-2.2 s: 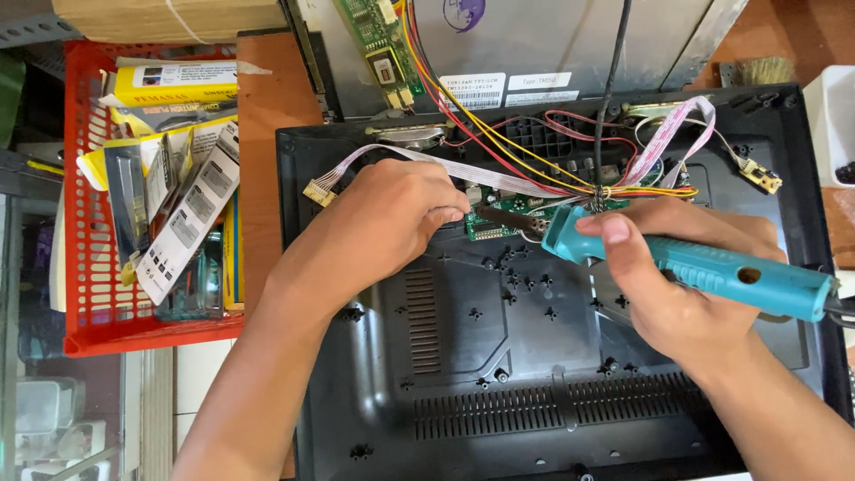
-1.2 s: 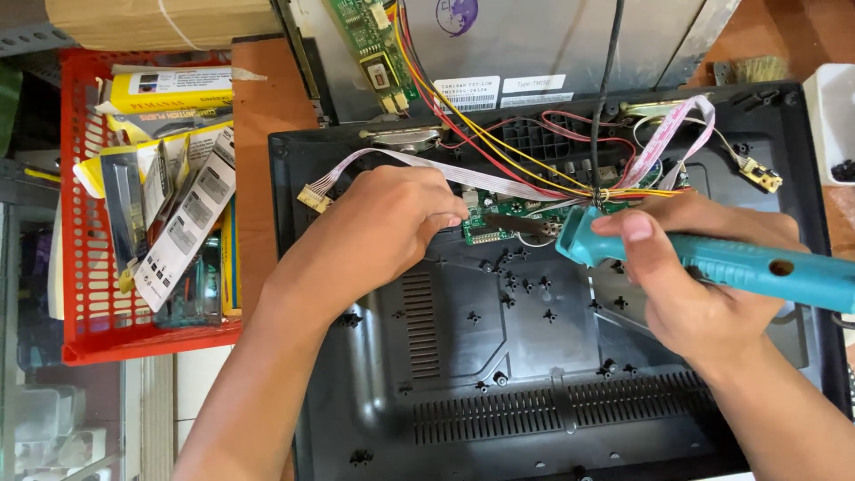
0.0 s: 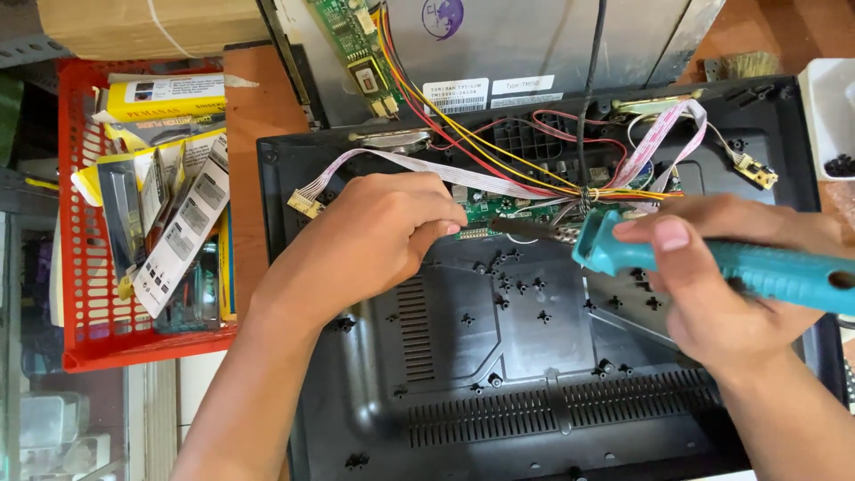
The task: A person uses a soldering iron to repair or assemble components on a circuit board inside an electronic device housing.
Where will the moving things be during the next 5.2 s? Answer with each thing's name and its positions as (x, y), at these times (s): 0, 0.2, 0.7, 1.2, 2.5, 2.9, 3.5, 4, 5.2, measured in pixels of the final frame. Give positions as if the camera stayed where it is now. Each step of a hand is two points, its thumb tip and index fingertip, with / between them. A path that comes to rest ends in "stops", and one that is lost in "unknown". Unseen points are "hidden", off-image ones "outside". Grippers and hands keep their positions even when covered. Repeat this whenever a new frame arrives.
teal soldering iron: (695, 258) (670, 267) (671, 270) (661, 281) (635, 275) (633, 273) (632, 276) (632, 270) (638, 268)
right hand: (667, 217)/(637, 224) (635, 225)/(612, 236) (636, 226)/(613, 236) (628, 238)/(604, 255) (594, 233)/(575, 254) (590, 231)/(570, 250) (584, 230)/(570, 255) (587, 228)/(569, 248) (595, 225)/(576, 251)

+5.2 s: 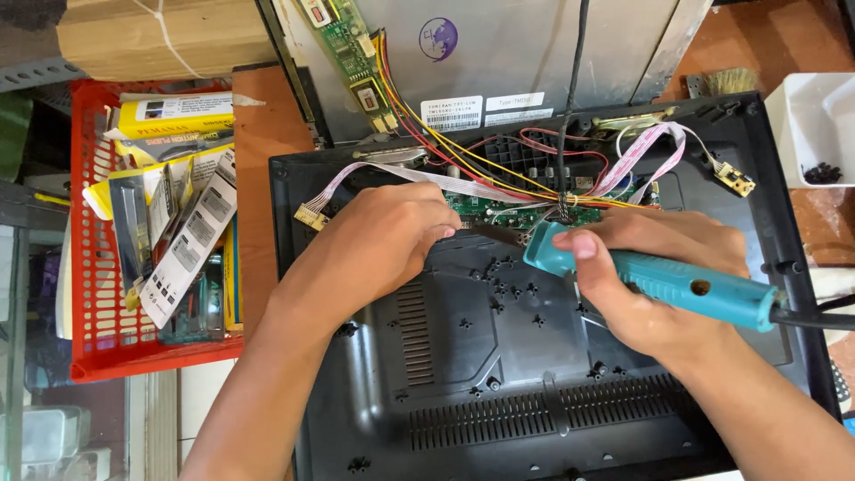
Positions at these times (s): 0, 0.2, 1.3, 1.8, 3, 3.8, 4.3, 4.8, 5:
teal soldering iron: (624, 269) (619, 271) (608, 281) (605, 281) (843, 180) (733, 286) (731, 282) (723, 293) (723, 293)
green main circuit board with wires: (537, 212) (538, 214) (539, 214) (539, 214) (553, 217) (561, 211) stops
left hand: (444, 225)/(447, 240) (444, 227)/(445, 243) (428, 227)/(447, 241) (430, 219)/(457, 231) (509, 221)/(514, 229) (505, 229)/(497, 250) (516, 225)/(530, 229) (502, 224)/(515, 231) (487, 228)/(513, 231)
right hand: (582, 229)/(567, 254) (577, 230)/(567, 255) (566, 237)/(565, 266) (563, 238)/(564, 268) (830, 148)/(776, 158) (704, 248)/(671, 250) (702, 242)/(669, 247) (695, 256)/(662, 258) (696, 257)/(659, 261)

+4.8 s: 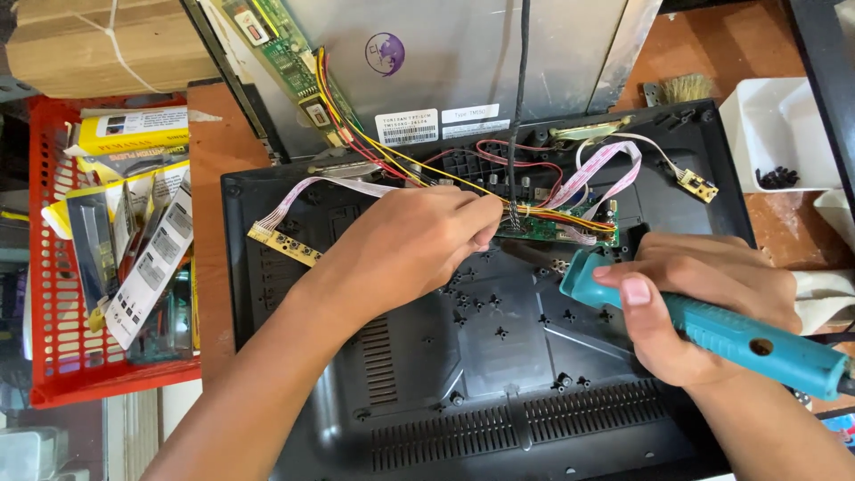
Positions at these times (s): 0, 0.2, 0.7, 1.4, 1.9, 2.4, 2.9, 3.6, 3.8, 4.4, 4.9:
teal soldering iron: (661, 307) (662, 308) (663, 310) (656, 306) (658, 304) (665, 305) (794, 260) (817, 205) (812, 202) stops
green main circuit board with wires: (514, 223) (515, 223) (515, 224) (515, 225) (514, 225) (513, 223) (516, 226) (523, 225) (522, 225) (509, 253) (460, 247)
left hand: (457, 237)/(467, 244) (443, 242)/(466, 244) (435, 242)/(465, 245) (428, 241)/(463, 247) (431, 239)/(463, 247) (432, 242)/(464, 248) (440, 240)/(464, 252) (493, 215)/(508, 227) (493, 218)/(505, 232) (480, 248)/(491, 260) (446, 239)/(455, 254)
right hand: (632, 271)/(606, 271) (632, 272)/(604, 275) (633, 272)/(604, 276) (625, 267)/(600, 274) (629, 266)/(602, 270) (636, 263)/(607, 269) outside/(785, 248) (800, 154)/(751, 187) (792, 151)/(734, 180) (790, 136)/(736, 175) (790, 144)/(748, 186)

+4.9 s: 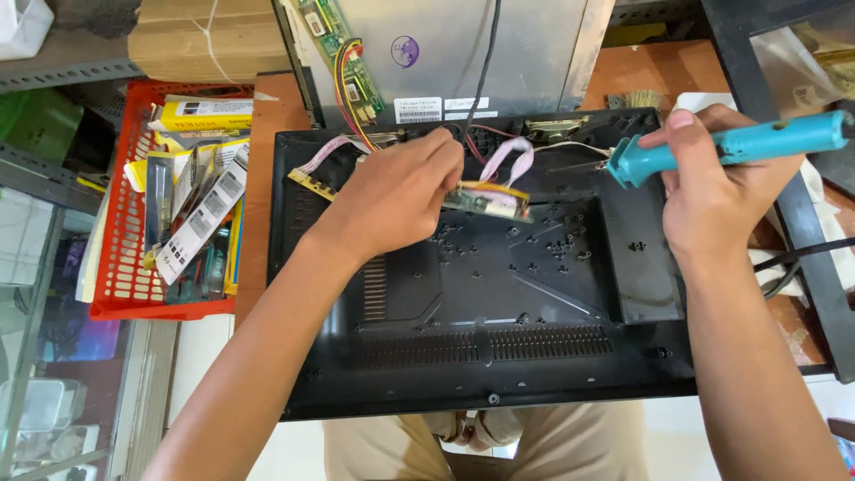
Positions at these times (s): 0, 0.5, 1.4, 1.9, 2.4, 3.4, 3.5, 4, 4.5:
teal soldering iron: (695, 151) (667, 145) (642, 227) (609, 310) (589, 326) (592, 322) (598, 323) (671, 271) (580, 232)
left hand: (435, 180)/(440, 187) (479, 206)/(501, 210) (470, 222)/(474, 223) (458, 259)/(452, 260) (463, 257)/(454, 260) (478, 265)/(459, 269) (482, 262)/(457, 266) (428, 205)/(414, 219) (438, 198)/(430, 212)
right hand: (675, 111)/(655, 147) (632, 118)/(614, 147) (609, 202)/(588, 220) (588, 289)/(576, 287) (568, 318)/(561, 304) (579, 308)/(567, 303) (586, 311)/(574, 304) (661, 256)/(629, 248) (554, 211)/(540, 213)

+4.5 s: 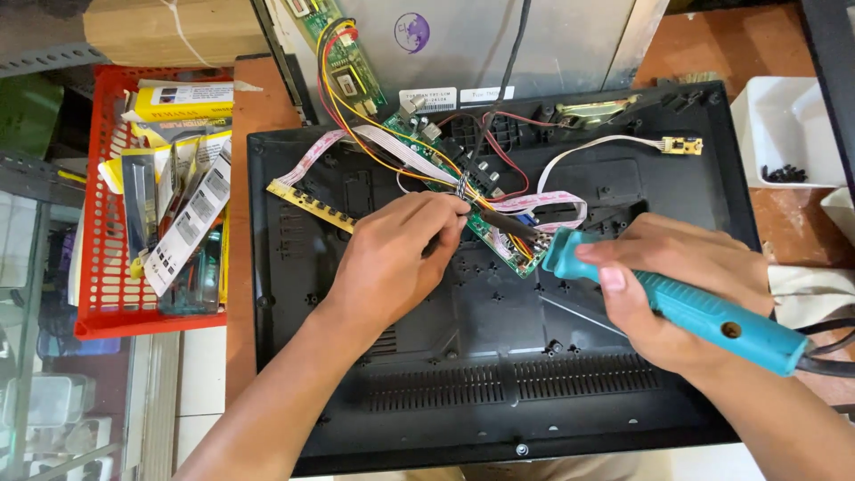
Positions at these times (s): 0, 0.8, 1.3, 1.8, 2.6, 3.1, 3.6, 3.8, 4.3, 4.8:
teal soldering iron: (641, 287) (625, 303) (619, 302) (630, 321) (707, 248) (659, 207) (604, 201) (577, 198) (630, 169) (664, 156)
green main circuit board with wires: (464, 192) (464, 192) (464, 192) (464, 192) (464, 192) (464, 192) (464, 192) (470, 198) (506, 201) (510, 214)
left hand: (454, 222)/(444, 242) (449, 226)/(454, 240) (449, 222)/(453, 241) (443, 225)/(455, 246) (421, 187)/(413, 206) (378, 167)/(360, 168) (343, 202)/(366, 197) (346, 203)/(371, 195) (357, 205)/(363, 190) (407, 230)/(414, 210)
right hand: (609, 262)/(586, 254) (596, 275)/(581, 272) (591, 275)/(578, 269) (603, 293)/(587, 283) (687, 222)/(659, 209) (650, 218)/(631, 169) (522, 270)/(573, 231) (509, 280)/(548, 233) (586, 261)/(604, 190) (622, 243)/(643, 173)

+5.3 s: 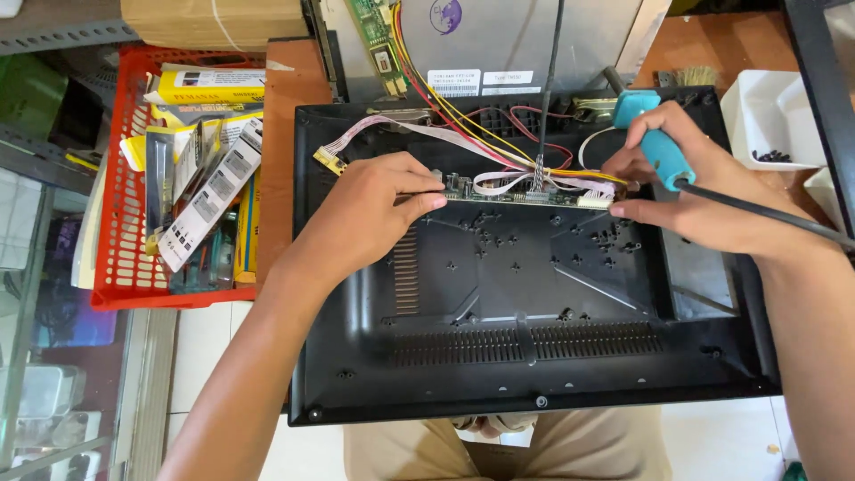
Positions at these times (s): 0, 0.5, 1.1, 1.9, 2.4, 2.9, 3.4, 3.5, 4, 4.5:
teal soldering iron: (648, 130) (647, 135) (658, 114) (613, 185) (514, 252) (488, 238) (532, 234) (543, 230) (574, 230) (576, 223)
green main circuit board with wires: (528, 194) (524, 180) (538, 170) (529, 159) stops
narrow yellow and green button board: (337, 166) (337, 166) (337, 166) (358, 186) (353, 179) (352, 175) (344, 165) (353, 165) (412, 181) (422, 182)
left hand: (441, 201)/(446, 192) outside/(294, 17) (316, 73)/(322, 65) (333, 175)/(336, 165) (307, 145)/(318, 144) (324, 150)/(326, 155) (353, 162)/(354, 160) (357, 165)/(359, 156) (385, 210)/(390, 213) (382, 219)/(395, 200)
right hand: (614, 206)/(631, 156) (610, 209)/(624, 158) (626, 185)/(638, 136) (584, 254)/(596, 224) (513, 273)/(488, 243) (487, 259)/(462, 232) (537, 256)/(515, 226) (550, 254)/(530, 223) (578, 245)/(562, 218) (578, 238)/(562, 215)

